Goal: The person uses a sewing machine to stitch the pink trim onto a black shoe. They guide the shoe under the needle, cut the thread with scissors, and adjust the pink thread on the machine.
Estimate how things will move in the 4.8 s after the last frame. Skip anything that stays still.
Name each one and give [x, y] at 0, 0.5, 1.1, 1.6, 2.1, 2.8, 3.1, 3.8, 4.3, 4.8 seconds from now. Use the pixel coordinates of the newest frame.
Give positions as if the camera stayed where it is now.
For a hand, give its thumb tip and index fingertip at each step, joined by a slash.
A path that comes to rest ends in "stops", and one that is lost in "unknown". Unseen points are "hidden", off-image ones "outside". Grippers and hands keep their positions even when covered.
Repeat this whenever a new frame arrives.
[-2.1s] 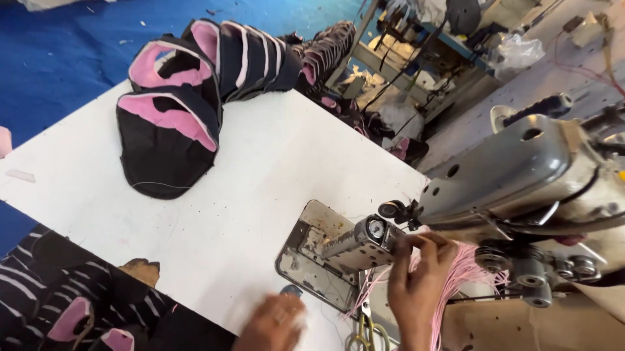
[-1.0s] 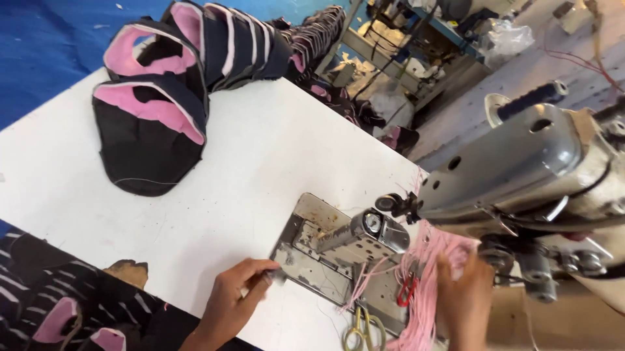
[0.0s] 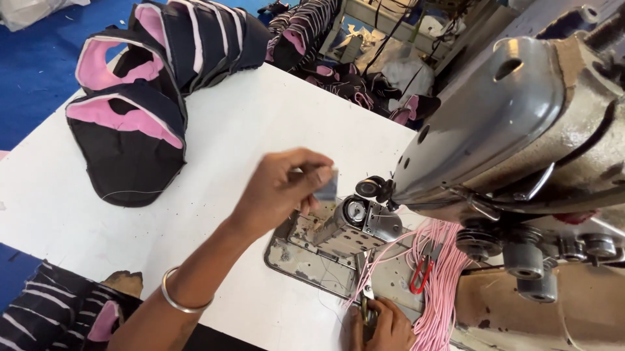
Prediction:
small metal bobbin cover plate: [327, 187] [347, 213] [356, 216] stops
yellow-handled scissors: [367, 296] [366, 297] [371, 298] [380, 299] [389, 299] [389, 332] stops
dark shoe upper with pink lining: [128, 146] [128, 146] [128, 146] [128, 146] [149, 166] [231, 245] [241, 239] [230, 214] stops
left hand: [327, 170]/[336, 169] [353, 201]/[353, 198] [382, 172]/[377, 181] [323, 214]/[316, 188] [197, 200]/[172, 175] [195, 255]/[175, 236] [206, 251]/[186, 234] [233, 302]/[210, 268] [286, 322]/[284, 305] [351, 308]/[365, 314]

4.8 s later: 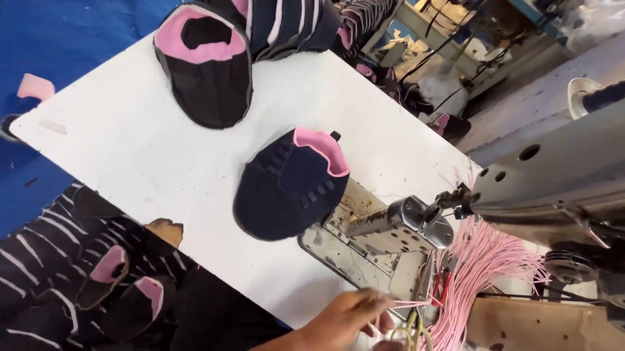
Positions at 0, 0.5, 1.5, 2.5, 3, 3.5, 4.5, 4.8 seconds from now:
dark shoe upper with pink lining: [290, 185] [290, 185] [282, 204] [276, 201] [310, 283] [301, 288] [314, 292] [316, 292]
pink lace: [400, 304] [257, 284] [278, 231] [292, 270] [299, 290] [301, 295] [314, 306] [313, 306]
left hand: [380, 305]/[389, 315] [270, 231]/[287, 241] [275, 234]/[276, 232] [286, 230]/[282, 228] [304, 244]/[309, 237] [301, 251]/[301, 245] [326, 266]/[323, 259] [322, 265]/[325, 249]

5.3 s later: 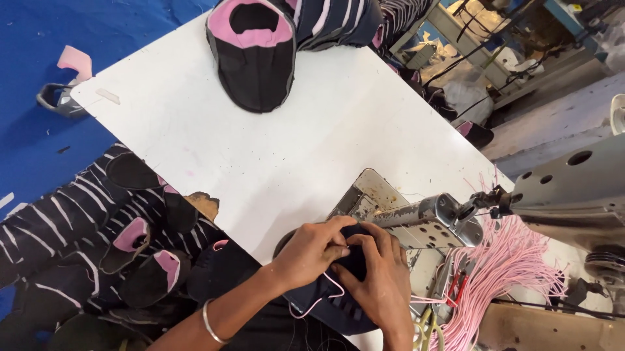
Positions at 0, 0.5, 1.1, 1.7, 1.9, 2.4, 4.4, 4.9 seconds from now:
dark shoe upper with pink lining: [337, 275] [340, 287] [344, 293] [338, 266] [346, 255] [336, 257] hidden hidden
pink lace: [332, 289] [340, 299] [350, 308] [328, 284] [332, 275] [339, 257] hidden hidden
left hand: [347, 250]/[354, 224] [353, 255]/[356, 248] [354, 266]/[354, 257] [340, 224]/[336, 226] [349, 252]/[350, 253] [333, 302]/[337, 297] unknown
right hand: [338, 271]/[354, 239] [366, 270]/[394, 245] [369, 293]/[388, 264] [341, 312]/[351, 284] [340, 307]/[350, 278] [348, 303]/[361, 277] unknown

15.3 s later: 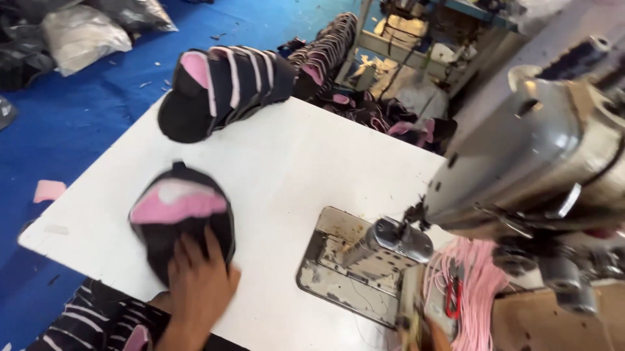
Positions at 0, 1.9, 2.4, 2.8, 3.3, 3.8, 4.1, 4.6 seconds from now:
dark shoe upper with pink lining: hidden [281, 244] [274, 229] [270, 246] [266, 249] [265, 251] [262, 253] [283, 289]
pink lace: hidden [248, 308] [238, 282] [222, 330] [226, 332] [257, 282] [268, 276] [248, 314]
left hand: [229, 260]/[204, 227] [249, 257]/[260, 259] [228, 256]/[237, 254] [241, 264]/[245, 261] [247, 284]/[248, 285] [253, 285]/[254, 282] [266, 282]/[263, 274] [230, 283]/[236, 279]

